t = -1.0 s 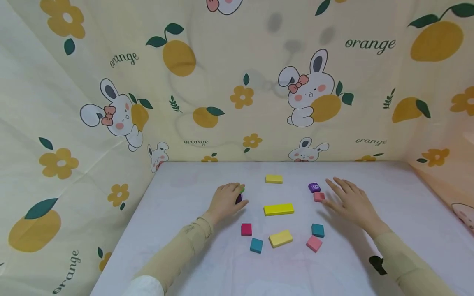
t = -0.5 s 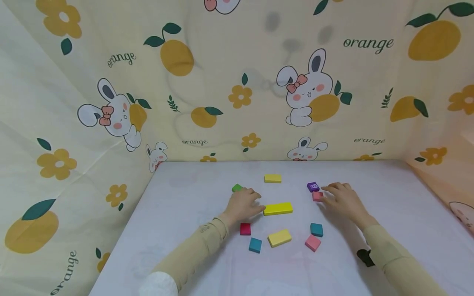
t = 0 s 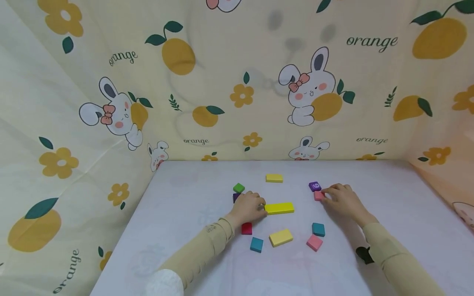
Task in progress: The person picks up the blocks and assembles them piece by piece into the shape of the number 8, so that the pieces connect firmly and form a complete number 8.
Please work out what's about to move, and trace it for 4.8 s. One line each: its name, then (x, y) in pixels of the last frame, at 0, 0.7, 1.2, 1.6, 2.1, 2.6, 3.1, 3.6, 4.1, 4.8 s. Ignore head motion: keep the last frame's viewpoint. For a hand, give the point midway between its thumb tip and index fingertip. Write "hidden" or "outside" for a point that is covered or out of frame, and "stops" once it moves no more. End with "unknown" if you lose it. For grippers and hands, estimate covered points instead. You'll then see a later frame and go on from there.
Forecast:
pink square block: (319, 196) (319, 196) (319, 196) (319, 196) (314, 197) (307, 197) (298, 197) stops
right hand: (326, 195) (327, 196) (326, 196) (327, 196) (322, 197) (314, 197) (305, 198) (303, 197) (302, 196) (308, 202)

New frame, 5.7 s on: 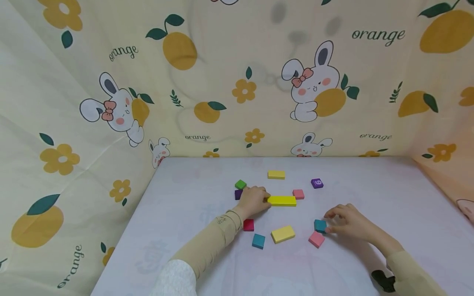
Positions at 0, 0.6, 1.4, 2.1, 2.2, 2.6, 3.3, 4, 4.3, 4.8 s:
teal square block: (320, 225) (319, 226) (312, 219) (303, 211) stops
right hand: (328, 223) (328, 227) (322, 219) (311, 212) stops

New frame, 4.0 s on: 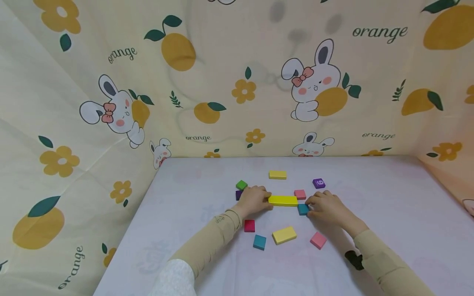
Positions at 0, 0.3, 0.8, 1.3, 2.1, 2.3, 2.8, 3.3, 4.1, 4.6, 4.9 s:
dark purple square block: (238, 195) (238, 195) (238, 195) (238, 195) (238, 195) (241, 195) (243, 197) (254, 196) (262, 195) stops
left hand: (276, 201) (277, 201) (276, 200) (262, 192) (241, 194) (241, 194) (245, 197) (255, 196) (264, 194) stops

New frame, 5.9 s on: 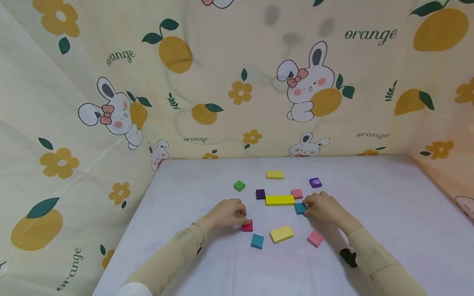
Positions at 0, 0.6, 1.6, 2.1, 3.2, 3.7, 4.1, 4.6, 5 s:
crimson square block: (247, 225) (247, 225) (258, 216) (262, 211) stops
left hand: (252, 220) (248, 225) (259, 217) (263, 212) stops
right hand: (308, 210) (308, 210) (308, 210) (308, 210) (307, 210) (308, 213) (315, 226) (319, 236) (319, 236)

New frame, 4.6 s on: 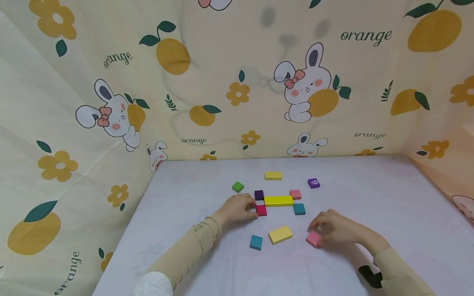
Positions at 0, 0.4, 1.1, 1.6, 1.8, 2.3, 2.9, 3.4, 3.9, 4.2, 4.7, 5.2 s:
pink square block: (313, 239) (313, 238) (306, 226) (303, 221) (302, 220) (299, 220) stops
left hand: (262, 212) (262, 212) (262, 212) (262, 212) (262, 211) (262, 212) (262, 211) (258, 209) (257, 224) (257, 236) (256, 241) (257, 235)
right hand: (317, 236) (317, 236) (311, 227) (309, 224) (308, 223) stops

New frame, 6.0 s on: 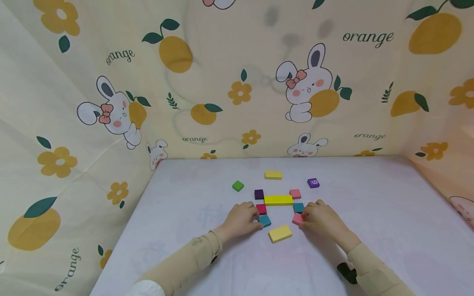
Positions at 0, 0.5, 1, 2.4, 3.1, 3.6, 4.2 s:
right hand: (305, 224) (305, 224) (305, 224) (289, 232) (292, 230) stops

